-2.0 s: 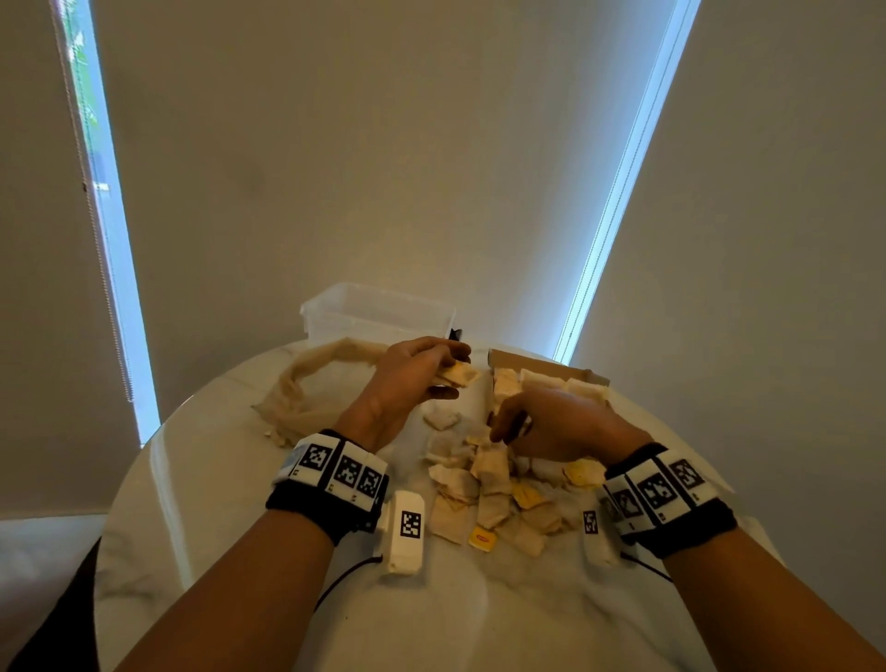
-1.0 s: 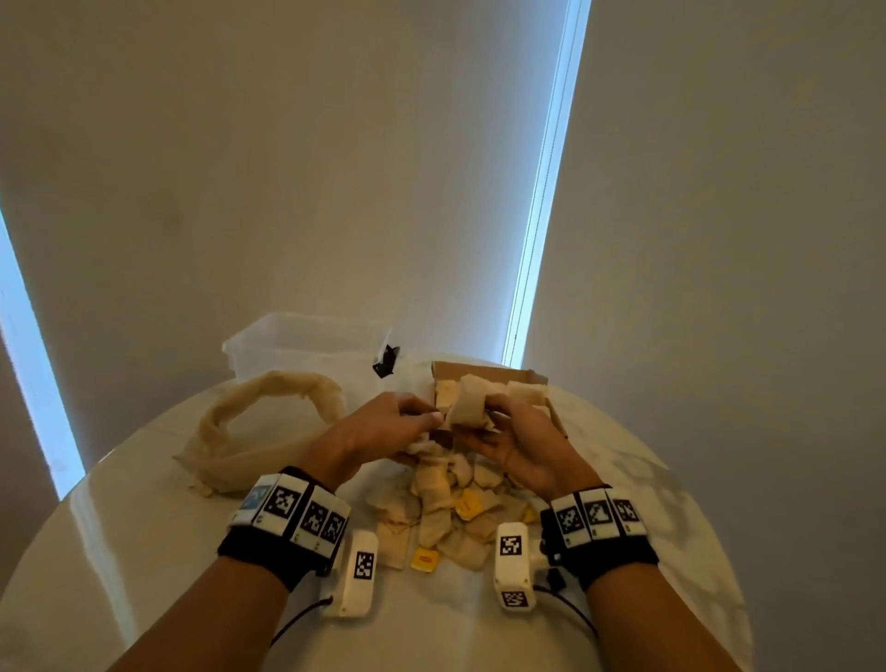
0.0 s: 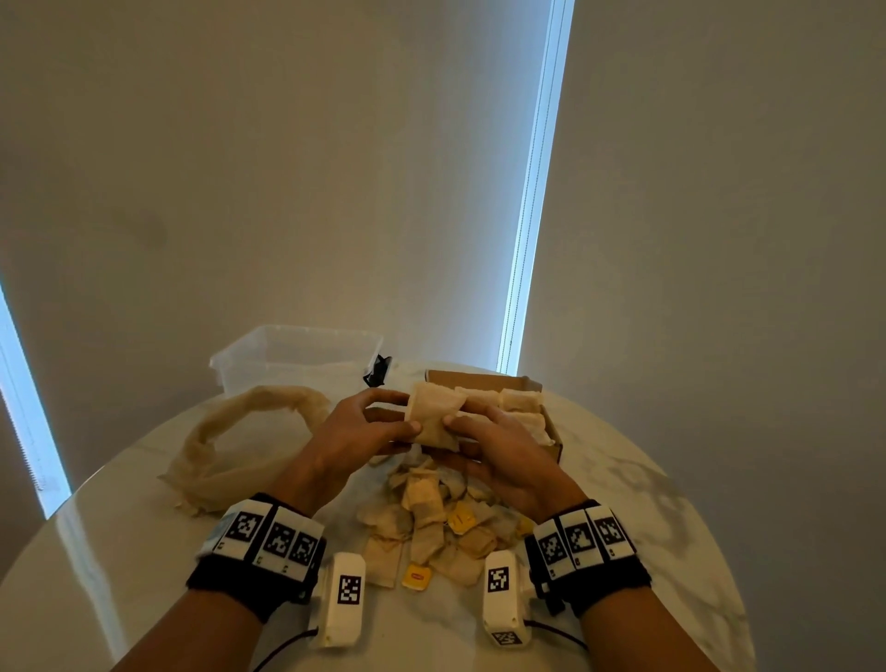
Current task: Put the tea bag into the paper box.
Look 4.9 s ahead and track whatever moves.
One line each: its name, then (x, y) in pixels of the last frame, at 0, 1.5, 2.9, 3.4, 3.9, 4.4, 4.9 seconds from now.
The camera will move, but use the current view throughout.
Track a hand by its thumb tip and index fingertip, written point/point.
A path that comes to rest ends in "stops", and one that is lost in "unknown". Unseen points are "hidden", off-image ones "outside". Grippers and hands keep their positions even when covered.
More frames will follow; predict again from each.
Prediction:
large white tea bag: (433, 414) (432, 418) (478, 404) (464, 396) (471, 399) (460, 391) (460, 397)
left hand: (419, 426)/(412, 400) (413, 421)/(421, 403) (403, 414)/(417, 396) (398, 414)/(411, 395) (397, 413)/(411, 396) stops
right hand: (446, 423)/(451, 403) (442, 432)/(435, 409) (489, 399)/(479, 387) (475, 401)/(460, 379) (495, 380)/(477, 369) (481, 413)/(462, 400) (478, 400)/(458, 389)

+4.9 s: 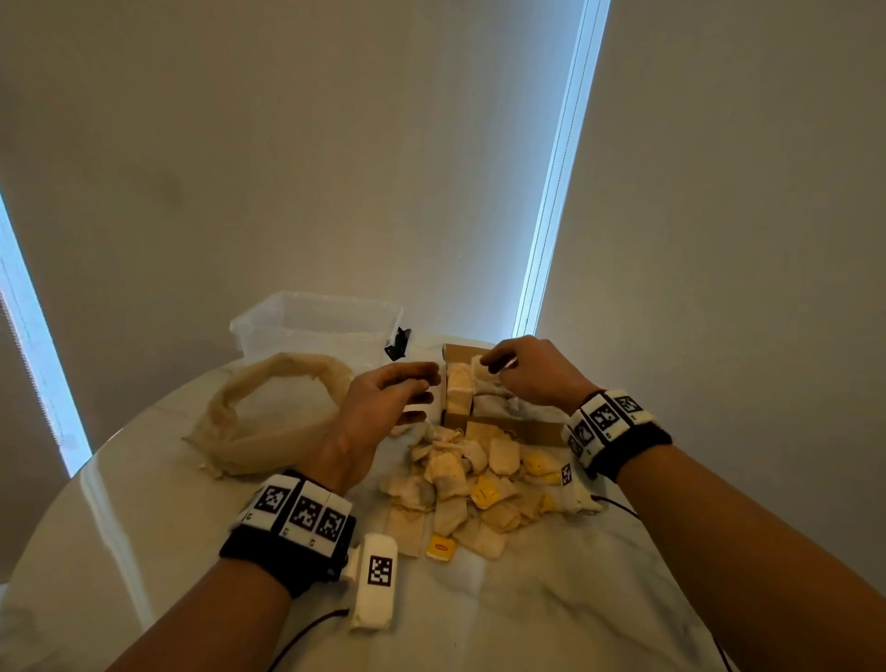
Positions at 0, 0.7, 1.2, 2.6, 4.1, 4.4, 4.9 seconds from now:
small beige tea bag: hidden hidden (416, 395) (455, 441) (468, 420) (466, 419) (463, 411)
yellow tea bag tag: hidden hidden (425, 470) (439, 416) hidden hidden hidden
left hand: (420, 381)/(436, 366) (400, 470)/(399, 456) (414, 471)/(407, 455) (432, 403)/(434, 389) (465, 417)/(464, 422) (461, 410)/(459, 412) (455, 411)/(453, 409)
right hand: (502, 377)/(481, 365) (405, 428)/(391, 416) (421, 396)/(412, 388) (488, 426)/(484, 418) (480, 399)/(480, 380) stops

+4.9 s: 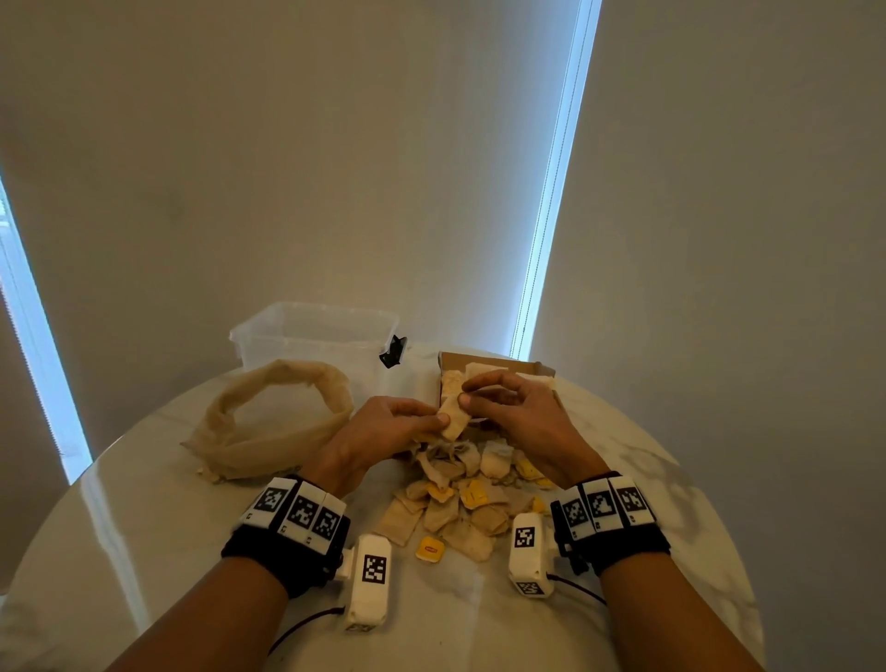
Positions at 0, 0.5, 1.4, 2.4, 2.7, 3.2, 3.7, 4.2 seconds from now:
small beige tea bag: (454, 416) (469, 398) (445, 392) (445, 391) (450, 403) hidden hidden hidden
yellow tea bag tag: hidden hidden (428, 431) (429, 419) (429, 415) (436, 398) (460, 383) (455, 436)
left hand: (446, 416)/(445, 414) (440, 415)/(442, 413) (417, 424)/(439, 404) (428, 423)/(450, 409) (427, 399)/(443, 385) (429, 380)/(430, 380) (427, 403)/(428, 402) (399, 367)/(422, 375)
right hand: (468, 399)/(469, 387) (481, 384)/(469, 376) (451, 401)/(443, 385) (454, 401)/(457, 396) (452, 401)/(456, 390) (443, 395)/(450, 382) (470, 377)/(478, 363) (462, 416)/(452, 407)

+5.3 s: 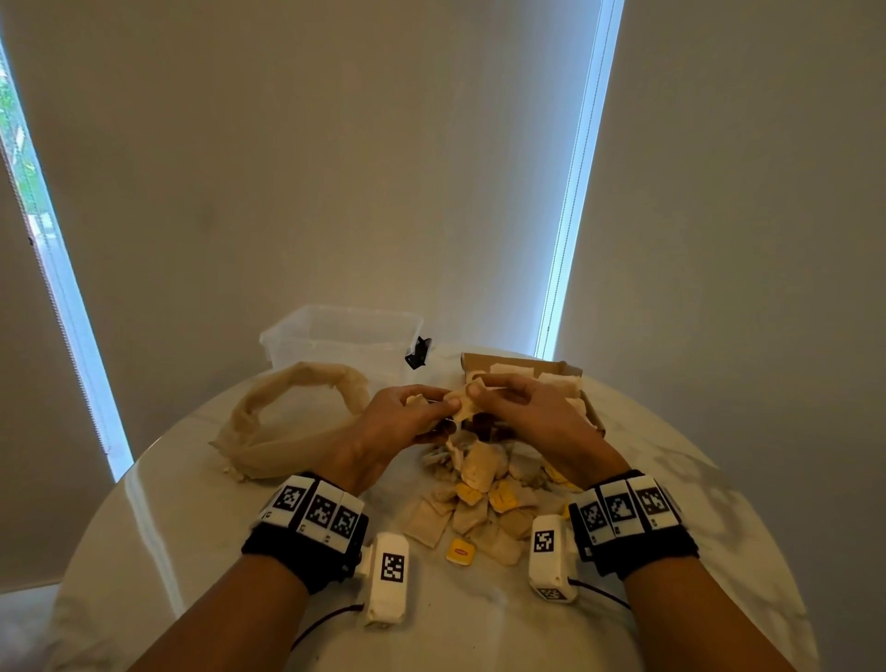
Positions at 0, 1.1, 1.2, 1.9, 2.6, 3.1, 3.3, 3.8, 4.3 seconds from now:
small beige tea bag: (462, 406) (484, 386) (511, 365) (456, 407) (467, 402) (500, 299) (493, 351) (478, 395) (477, 397)
folded beige tea bag: (417, 402) (408, 396) (402, 391) hidden hidden hidden hidden hidden hidden
left hand: (456, 401)/(456, 397) (431, 369)/(435, 368) (428, 365)/(432, 365) (455, 388)/(453, 393) (467, 401)/(463, 402) (445, 392)/(449, 393) stops
right hand: (478, 385)/(475, 377) (505, 379)/(496, 378) (527, 367)/(518, 371) (489, 386)/(481, 376) (461, 392)/(453, 375) (506, 288)/(491, 280) (491, 358)/(483, 342) (478, 411)/(474, 396) (475, 417)/(478, 406)

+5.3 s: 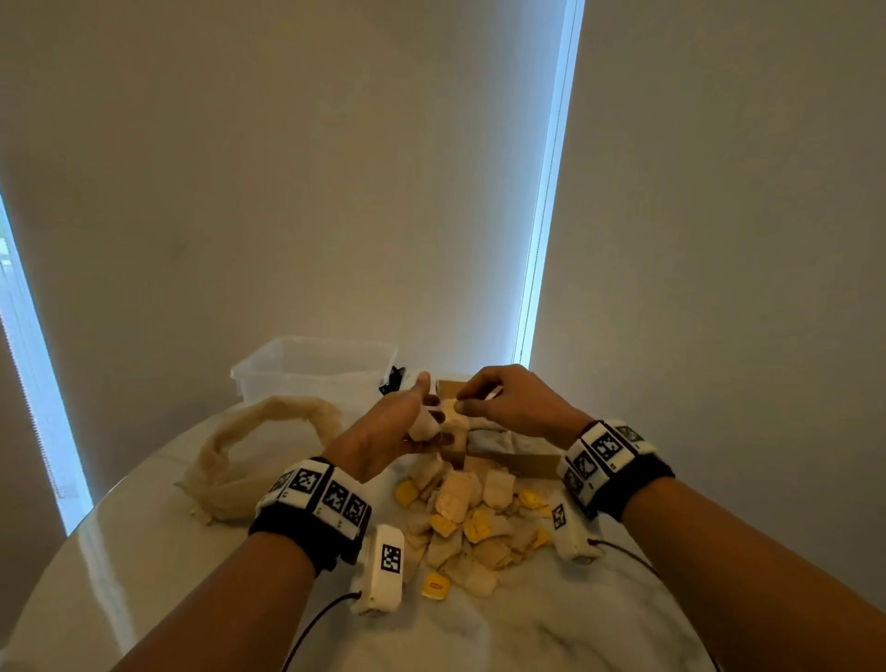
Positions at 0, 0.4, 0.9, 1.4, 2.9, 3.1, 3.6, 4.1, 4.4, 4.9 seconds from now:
folded beige tea bag: (424, 425) (438, 395) (420, 388) (436, 414) (448, 400) (455, 412) (447, 429) (448, 417) (472, 412) (452, 426)
left hand: (428, 373)/(445, 403) (451, 357)/(459, 377) (423, 372)/(442, 371) (427, 340)/(453, 378) (436, 380)/(436, 381) (444, 398)/(441, 390) (446, 401)/(442, 398) (445, 418)/(438, 405) (435, 431)/(436, 425) (444, 451)/(446, 433)
right hand: (458, 404)/(460, 396) (454, 427)/(462, 408) (480, 480)/(470, 457) (446, 414)/(446, 400) (439, 414)/(443, 399) (448, 415)/(445, 410) (455, 421)/(459, 401) (446, 441)/(438, 430) (473, 411)/(466, 394) (451, 428)/(445, 411)

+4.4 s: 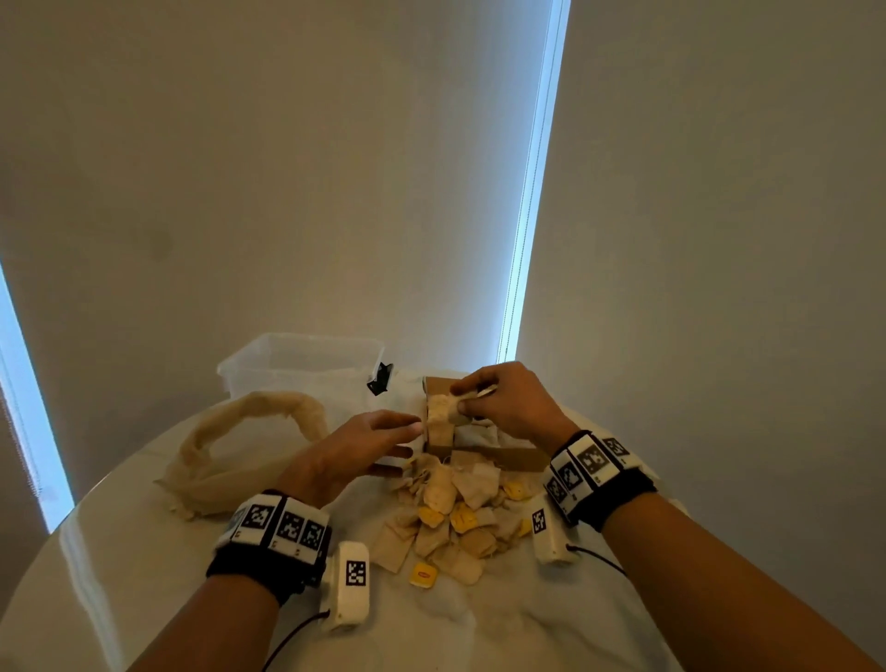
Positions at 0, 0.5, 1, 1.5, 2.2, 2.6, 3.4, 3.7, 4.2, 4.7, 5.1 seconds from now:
folded beige tea bag: (458, 407) (439, 422) (436, 430) (440, 426) (440, 426) (440, 426) (440, 426) (440, 426) (440, 426) hidden hidden
bunch of tea bags with yellow tags: hidden hidden hidden hidden (462, 500) (454, 492) (441, 489) (415, 450) (393, 423) (397, 440) (399, 446)
flat tan tea bag: hidden hidden hidden hidden (464, 473) (483, 466) (468, 465) (487, 479) hidden hidden hidden
crumpled pale tea bag: hidden hidden hidden hidden hidden hidden hidden hidden hidden (415, 434) (444, 423)
left hand: (422, 426)/(422, 421) (430, 446)/(433, 429) (426, 443)/(433, 429) (403, 405)/(413, 406) (455, 503)/(458, 482) (459, 466)/(456, 442) (428, 500)/(438, 474) (413, 447)/(420, 445) (385, 429)/(389, 397) (398, 426)/(419, 437) (400, 416)/(425, 433)
right hand: (459, 407)/(452, 391) (438, 424)/(432, 407) (432, 441)/(430, 432) (463, 449)/(465, 447) (472, 479)/(486, 478) (474, 437)/(480, 436) (484, 472)/(475, 472) (483, 455)/(479, 455) (445, 491)/(422, 479) (420, 464)/(421, 438) (460, 408)/(452, 407)

